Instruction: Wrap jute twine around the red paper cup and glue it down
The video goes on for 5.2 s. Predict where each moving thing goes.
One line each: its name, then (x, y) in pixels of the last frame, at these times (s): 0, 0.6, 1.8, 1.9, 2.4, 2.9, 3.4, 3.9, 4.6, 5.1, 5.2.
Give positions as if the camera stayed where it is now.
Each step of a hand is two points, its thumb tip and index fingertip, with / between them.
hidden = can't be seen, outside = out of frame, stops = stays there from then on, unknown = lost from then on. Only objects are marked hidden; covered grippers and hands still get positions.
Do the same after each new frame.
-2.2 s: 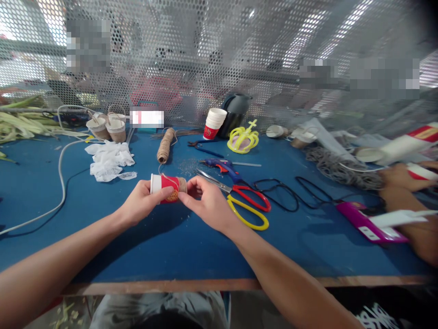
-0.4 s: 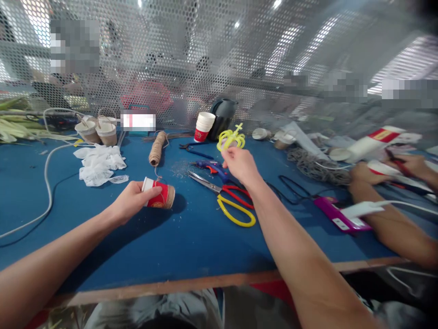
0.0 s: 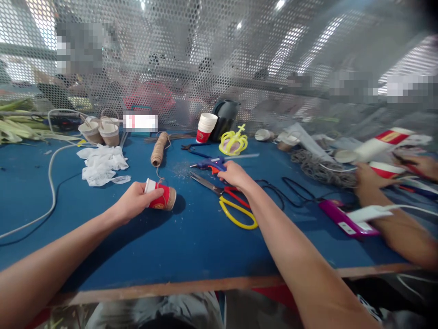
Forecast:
blue hot glue gun: (215, 165) (204, 187) (204, 193) (204, 193) (204, 195) (202, 199) stops
right hand: (218, 174)/(217, 170) (197, 200)/(204, 208) (198, 205)/(207, 217) (199, 205)/(207, 217) (200, 205)/(208, 219) (199, 211)/(206, 222) (200, 209)/(212, 222) (201, 212)/(202, 217) (203, 208)/(199, 212) stops

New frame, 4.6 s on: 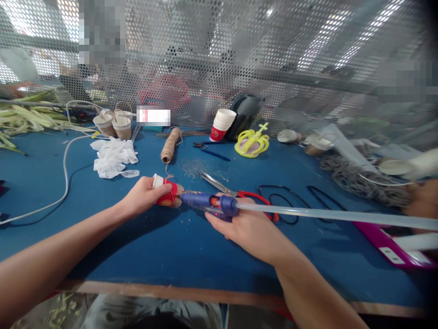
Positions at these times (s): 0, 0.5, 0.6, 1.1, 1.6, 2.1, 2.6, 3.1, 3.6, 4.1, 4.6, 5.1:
blue hot glue gun: (214, 204) (214, 204) (214, 204) (216, 199) (216, 196) (214, 194) (216, 197) (215, 198) (211, 207) (213, 203) (211, 206) (217, 194)
left hand: (176, 187)/(176, 194) (176, 187)/(176, 194) (176, 187)/(175, 194) (175, 187)/(174, 198) (175, 191)/(173, 201) (174, 192)/(171, 204) (176, 191)/(175, 200) (177, 193)/(174, 200) (178, 188)/(178, 194) (177, 188)/(176, 194) (178, 187)/(176, 195) (176, 190)/(174, 199)
right hand: (213, 212)/(209, 216) (213, 210)/(208, 215) (212, 211)/(208, 216) (214, 206)/(214, 214) (211, 205)/(223, 220) (210, 204)/(219, 218) (210, 207)/(221, 222) (211, 208)/(223, 222) (211, 214)/(221, 225) (216, 212)/(211, 217) (213, 213)/(215, 220) (212, 206)/(220, 217)

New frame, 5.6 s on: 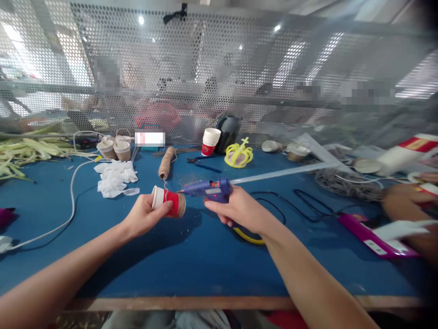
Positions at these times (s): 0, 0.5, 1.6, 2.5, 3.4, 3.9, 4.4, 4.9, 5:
red paper cup partly wrapped in twine: (169, 203) (170, 202) (171, 212) (174, 223) (173, 222) (173, 221) (167, 216) (165, 211) (165, 211)
blue hot glue gun: (211, 189) (217, 172) (215, 179) stops
jute twine strand: (165, 185) (165, 185) (184, 185) (188, 189) (186, 193) (184, 193) (172, 189) stops
left hand: (173, 205)/(169, 212) (176, 204)/(168, 213) (177, 205)/(175, 215) (182, 214)/(177, 223) (177, 220)/(174, 228) (176, 223)/(172, 231) (172, 203)/(173, 210) (165, 198)/(169, 203) (165, 198)/(169, 203)
right hand: (205, 204)/(212, 209) (213, 173)/(219, 182) (185, 190)/(186, 190) (184, 193)/(188, 193) (180, 200)/(184, 199) (178, 204)/(182, 202) (187, 190)/(187, 198) (175, 212)/(179, 205) (176, 212)/(180, 205)

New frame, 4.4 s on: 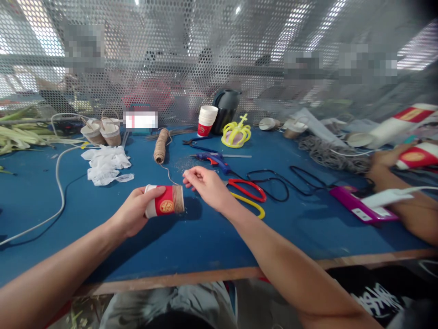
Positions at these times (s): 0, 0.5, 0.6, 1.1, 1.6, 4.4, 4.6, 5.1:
red paper cup partly wrapped in twine: (165, 200) (163, 195) (163, 196) (163, 195) (165, 188) (166, 199) (166, 201) (166, 203)
left hand: (169, 187)/(170, 193) (161, 182)/(166, 187) (162, 182)/(166, 187) (165, 183)/(168, 188) (169, 189)/(171, 191) (173, 195)/(167, 201) (174, 197)/(167, 203) (173, 190)/(163, 204)
right hand: (184, 173)/(184, 180) (173, 196)/(176, 188) (174, 196)/(177, 189) (175, 195)/(177, 190) (179, 181)/(183, 186) (235, 212)/(232, 217) (183, 175)/(177, 187) (176, 187)/(167, 191)

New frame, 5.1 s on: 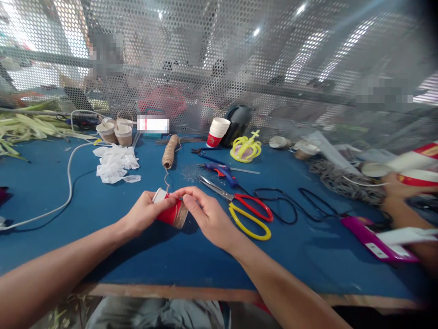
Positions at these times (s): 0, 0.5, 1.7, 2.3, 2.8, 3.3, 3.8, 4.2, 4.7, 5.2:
red paper cup partly wrapped in twine: (170, 209) (169, 206) (171, 206) (170, 204) (165, 197) stops
blue hot glue gun: (222, 170) (220, 169) (193, 168) (203, 168) (213, 186) (210, 193) (208, 196) (208, 195) (207, 199) (207, 198)
left hand: (180, 198)/(168, 210) (173, 198)/(168, 210) (177, 201)/(169, 212) (175, 200)/(168, 210) (170, 189)/(164, 199) (171, 189)/(169, 199) (171, 190)/(171, 197) (171, 189)/(171, 197) (171, 190)/(167, 200) (171, 188)/(164, 199)
right hand: (184, 195)/(173, 197) (222, 175)/(225, 176) (185, 188)/(180, 183) (196, 186)/(193, 180) (205, 200)/(209, 202) (204, 203)/(203, 202) (204, 206)/(200, 204) (203, 204)/(199, 200) (205, 208)/(200, 207) (203, 208)/(200, 208)

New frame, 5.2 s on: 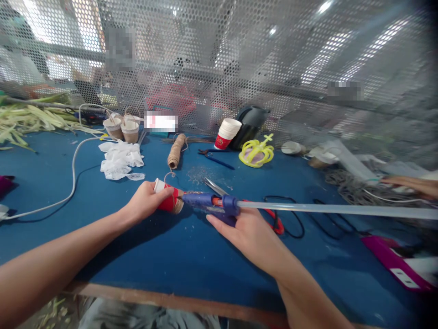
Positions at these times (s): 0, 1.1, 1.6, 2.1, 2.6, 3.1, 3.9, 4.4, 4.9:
blue hot glue gun: (214, 204) (211, 212) (210, 213) (214, 208) (216, 201) (215, 198) (218, 198) (216, 197) hidden
left hand: (176, 190)/(168, 201) (175, 190)/(171, 200) (174, 190)/(170, 199) (175, 191)/(172, 201) (175, 195)/(173, 205) (175, 197)/(168, 208) (174, 201)/(165, 211) (175, 201)/(164, 212) (176, 194)/(174, 203)
right hand: (209, 213)/(205, 213) (211, 218)/(208, 218) (210, 219)/(208, 220) (213, 216)/(210, 216) (211, 210)/(208, 208) (211, 208)/(206, 204) (214, 208)/(212, 211) (213, 208)/(210, 212) unknown

